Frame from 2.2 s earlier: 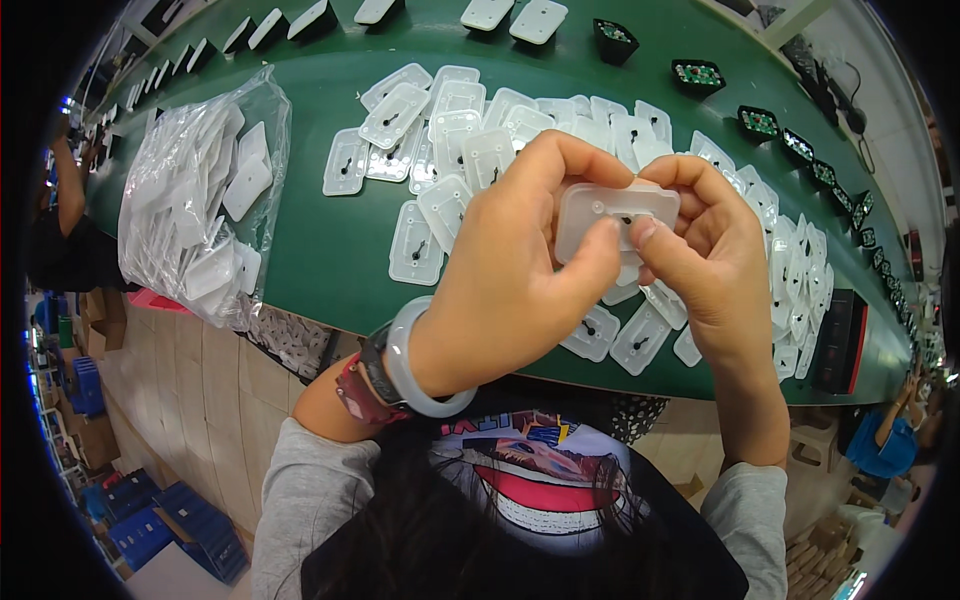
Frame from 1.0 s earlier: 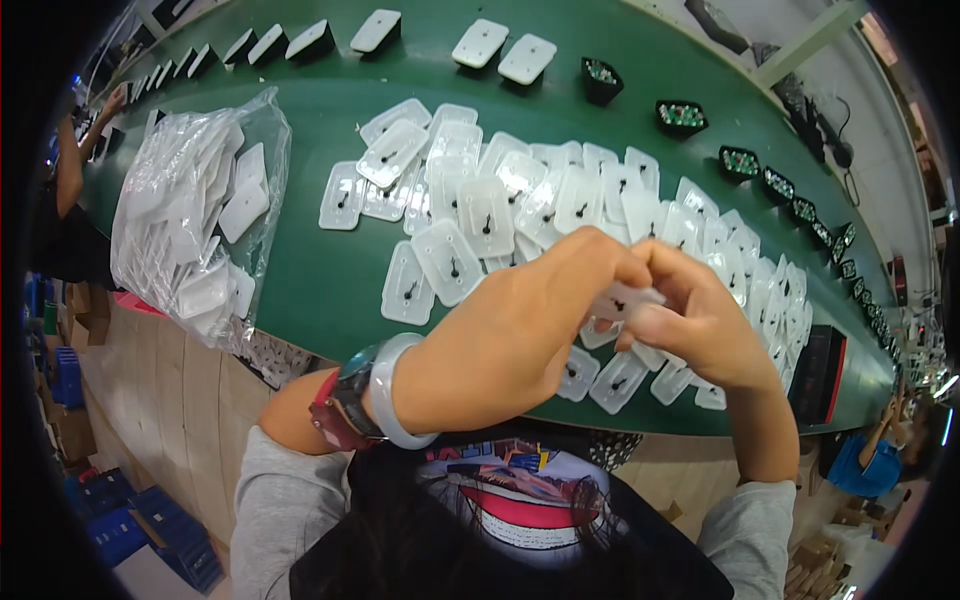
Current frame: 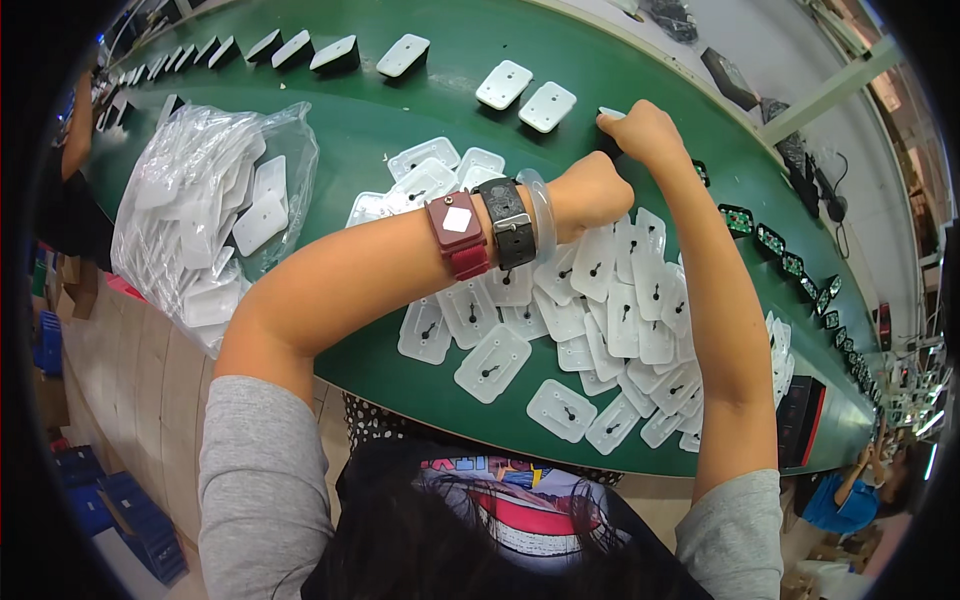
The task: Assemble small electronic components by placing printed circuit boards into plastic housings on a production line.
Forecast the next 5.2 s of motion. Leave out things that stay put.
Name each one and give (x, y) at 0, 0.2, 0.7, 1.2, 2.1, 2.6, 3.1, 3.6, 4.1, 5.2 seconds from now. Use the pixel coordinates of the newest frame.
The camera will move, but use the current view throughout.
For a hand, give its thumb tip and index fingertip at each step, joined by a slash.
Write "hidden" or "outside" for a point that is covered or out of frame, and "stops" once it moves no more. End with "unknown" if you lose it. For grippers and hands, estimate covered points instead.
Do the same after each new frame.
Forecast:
translucent white plastic cover: (614, 115) (614, 115) hidden hidden (610, 125) (600, 114) (610, 107) (582, 117) stops
translucent white plastic cover: (261, 223) (261, 223) (261, 223) (261, 223) (261, 223) (261, 223) (261, 223) (261, 223) (272, 192) (655, 321)
left hand: (615, 204)/(616, 198) (607, 213)/(610, 200) (592, 111)/(615, 97) (593, 100)/(595, 106) (585, 166)/(581, 164) (605, 173)/(600, 172) (610, 152)/(599, 151) (273, 219)/(285, 190) (264, 208)/(273, 169) (620, 317)/(650, 279)
right hand: (607, 124)/(627, 135) (606, 124)/(628, 135) (596, 124)/(617, 136) (593, 128)/(609, 130) (622, 139)/(611, 115) (605, 118)/(596, 102) (838, 403)/(836, 405) (795, 430)/(791, 434) (822, 424)/(819, 421) (675, 327)/(679, 318)

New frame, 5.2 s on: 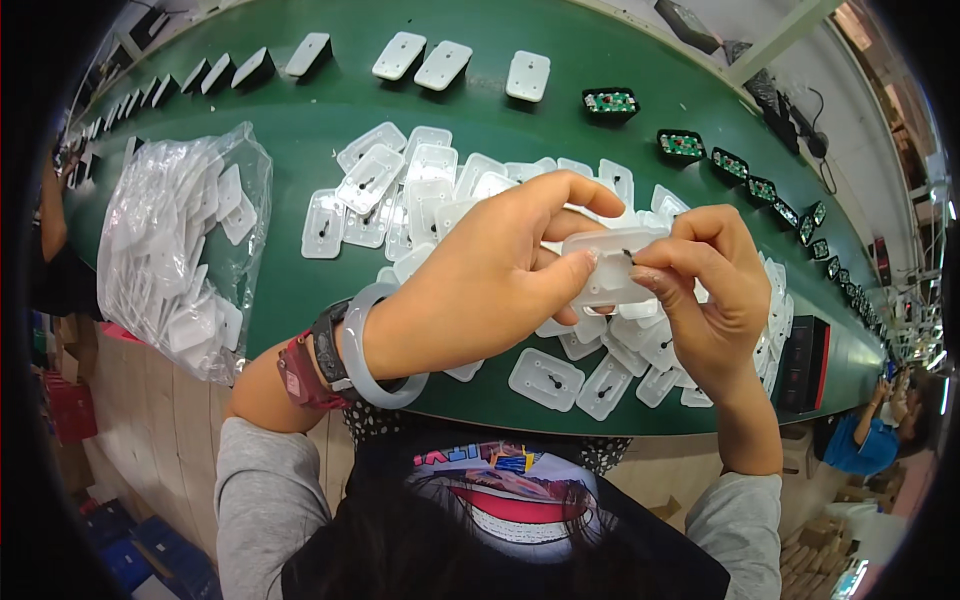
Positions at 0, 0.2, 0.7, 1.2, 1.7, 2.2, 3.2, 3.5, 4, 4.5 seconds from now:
translucent white plastic cover: (615, 265) (607, 263) (599, 263) (591, 254) (599, 272) (612, 295) (614, 309) (608, 178) (594, 84) (578, 89)
small black rubber plug: (629, 253) (621, 258) (620, 260) (609, 265) (606, 266) (618, 291) (615, 308) hidden hidden hidden
left hand: (575, 268)/(605, 222) (568, 268)/(605, 222) (577, 266)/(612, 234) (592, 272)/(608, 232) (572, 297)/(595, 252) (576, 325)/(609, 263) (579, 343)/(614, 291) (571, 308)/(614, 287) (509, 126)/(536, 85) (552, 171)/(564, 153)
right hand: (643, 270)/(644, 260) (638, 271)/(637, 258) (643, 280)/(635, 268) (621, 269)/(629, 241) (607, 281)/(619, 274) (617, 303)/(627, 302) (612, 324)/(605, 297) (629, 306)/(609, 304) (611, 101)/(592, 67) (594, 104)/(580, 75)

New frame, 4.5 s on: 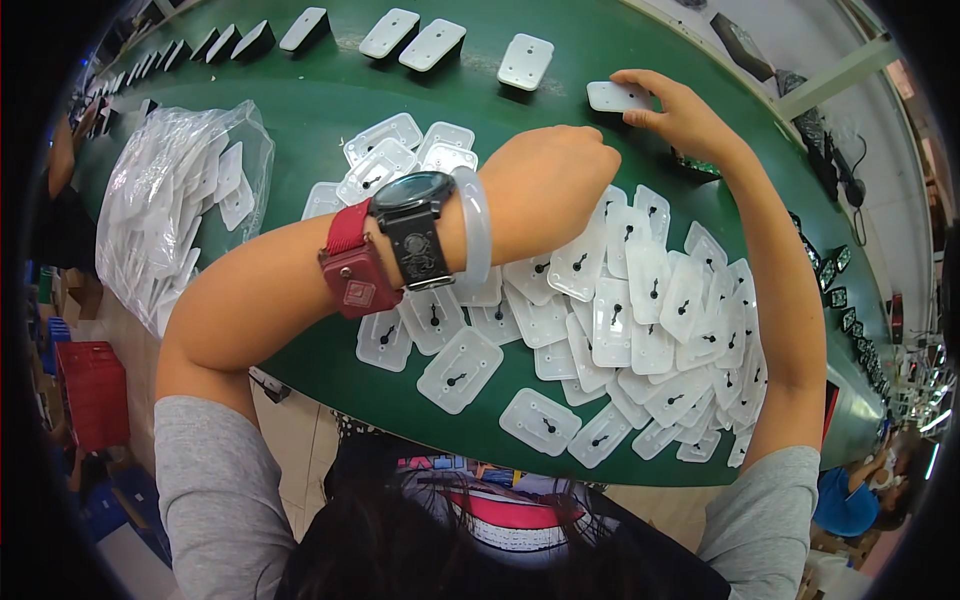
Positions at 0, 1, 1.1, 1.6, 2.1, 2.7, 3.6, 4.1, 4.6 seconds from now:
translucent white plastic cover: (618, 97) (623, 98) (638, 99) (586, 90) stops
translucent white plastic cover: hidden hidden hidden (229, 211) (253, 177) (567, 275) (593, 290) (584, 303) (590, 295)
small black rubber plug: hidden hidden hidden hidden hidden hidden (623, 301) (605, 305) (602, 308)
left hand: (578, 188)/(593, 168) (598, 108)/(582, 94) (615, 117)/(599, 97) (237, 241)/(241, 214) (237, 171)/(235, 166) (540, 282)/(522, 283) (585, 307)/(614, 238) (589, 317)/(619, 267) (591, 309)/(609, 264)
right hand: (633, 117)/(622, 82) (621, 93)/(597, 66) (638, 85)/(622, 57) (841, 400)/(842, 395) (809, 427)/(810, 427) (801, 330)/(799, 308) (634, 328)/(637, 314) (627, 333)/(614, 318) (615, 317)/(635, 258)

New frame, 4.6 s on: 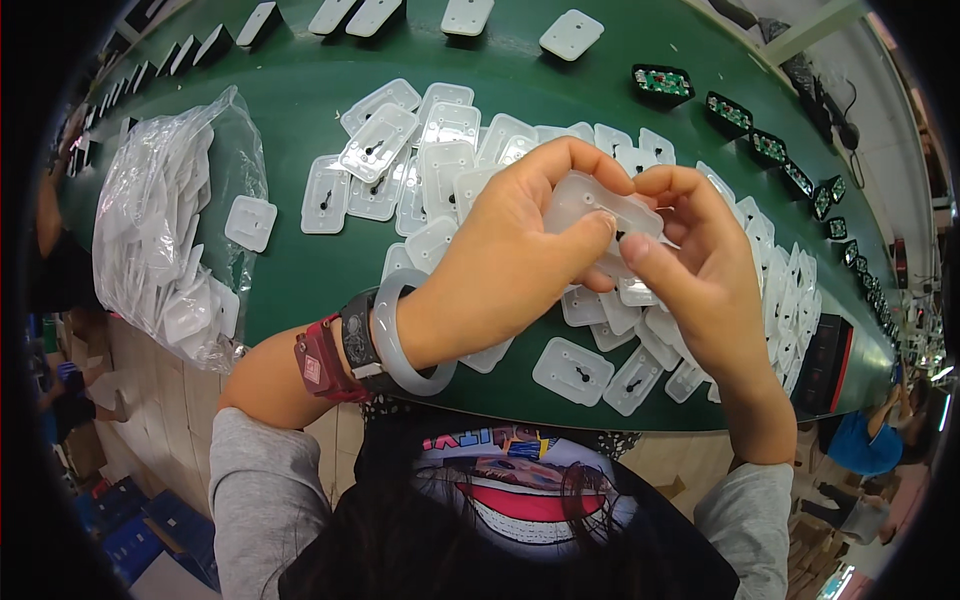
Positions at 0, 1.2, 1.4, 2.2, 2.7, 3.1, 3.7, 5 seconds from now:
translucent white plastic cover: (605, 223) (677, 122) (685, 110) (650, 74) (642, 76) (644, 67) (651, 65) (611, 54)
left hand: (609, 236)/(619, 190) (613, 264)/(690, 247) (622, 187)/(695, 132) (589, 188)/(637, 119) (585, 188)/(629, 140) (608, 104)/(629, 105) (611, 93)/(629, 98) (204, 234)/(205, 201)
right hand: (633, 243)/(644, 182) (698, 252)/(646, 209) (708, 139)/(685, 79) (663, 91)/(654, 62) (657, 96)/(639, 69) (653, 86)/(644, 45) (699, 100)/(699, 39) (821, 363)/(817, 367)

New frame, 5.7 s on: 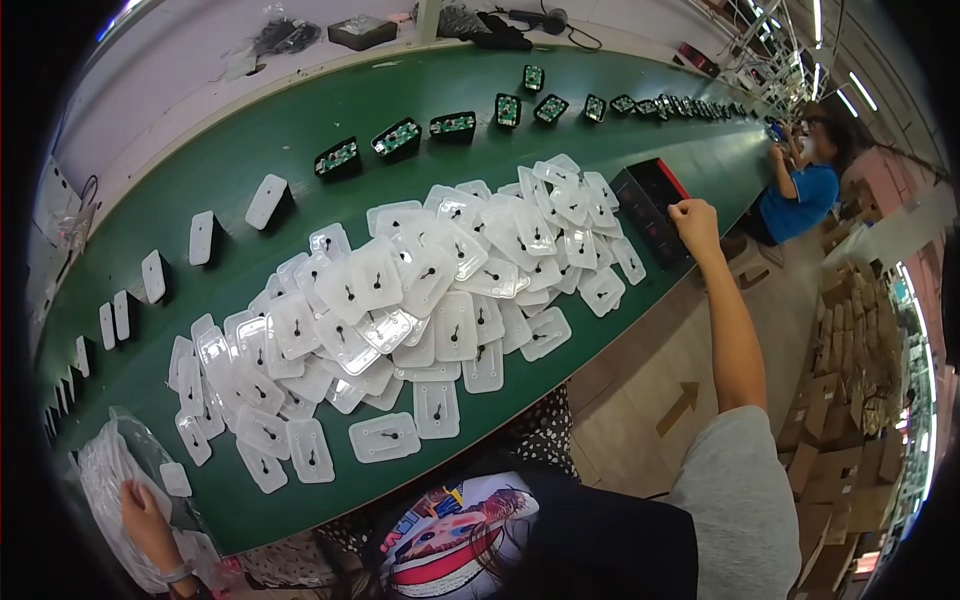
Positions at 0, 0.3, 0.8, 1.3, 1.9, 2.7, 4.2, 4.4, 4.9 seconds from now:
translucent white plastic cover: hidden (225, 449) (268, 368) (244, 372) (257, 383) (276, 377) (273, 181) (302, 171) (302, 171)
black housing with circuit board: (338, 159) (338, 159) (338, 159) (338, 159) (338, 159) (338, 159) (338, 159) (338, 159) (318, 183)
small black rubber plug: hidden hidden (313, 340) (298, 355) (299, 359) (302, 359) hidden hidden hidden
left hand: (140, 491)/(134, 482) (179, 443)/(171, 416) (277, 349)/(286, 327) (266, 360)/(268, 323) (279, 391)/(292, 345) (304, 396)/(291, 351) (267, 313)/(256, 293) (280, 322)/(269, 295) (289, 328)/(279, 296)
right hand: (674, 213)/(680, 219) (629, 186)/(632, 195) (337, 353)/(329, 347) (314, 355)/(297, 353) (316, 354)/(304, 358) (309, 365)/(312, 352) (308, 182)/(302, 143) (325, 168)/(323, 138) (325, 169)/(326, 145)

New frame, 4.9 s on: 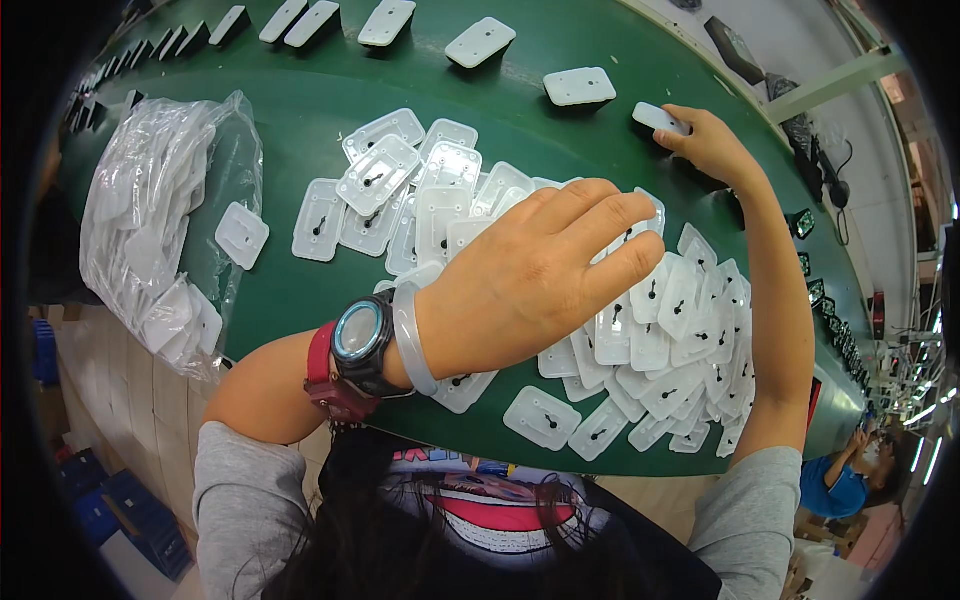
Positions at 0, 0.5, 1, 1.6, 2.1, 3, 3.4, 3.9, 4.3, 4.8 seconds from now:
translucent white plastic cover: (662, 120) (654, 133) (647, 131) (640, 128) (627, 127) stops
translucent white plastic cover: (242, 235) (242, 235) (242, 235) (242, 235) (242, 235) (242, 235) (245, 230) (250, 196) (491, 285) (614, 300)
black housing with circuit board: (646, 135) (646, 156) (641, 155) (634, 152) (619, 155) (607, 146) stops
left hand: (602, 267)/(644, 243) (591, 271)/(623, 259) (589, 273)/(619, 265) (579, 276)/(610, 269) (576, 273)/(602, 268) (533, 287)/(567, 278) (217, 246)/(235, 201) (228, 232)/(239, 198) (439, 302)/(535, 277) (581, 334)/(640, 260)
right hand: (666, 134)/(673, 114) (665, 147)/(648, 116) (662, 127)/(637, 115) (662, 123)/(634, 108) (648, 116)/(622, 97) (791, 405)/(790, 405) (787, 413)/(786, 409) (812, 408)/(811, 407) (807, 357)/(807, 347) (668, 319)/(673, 316)

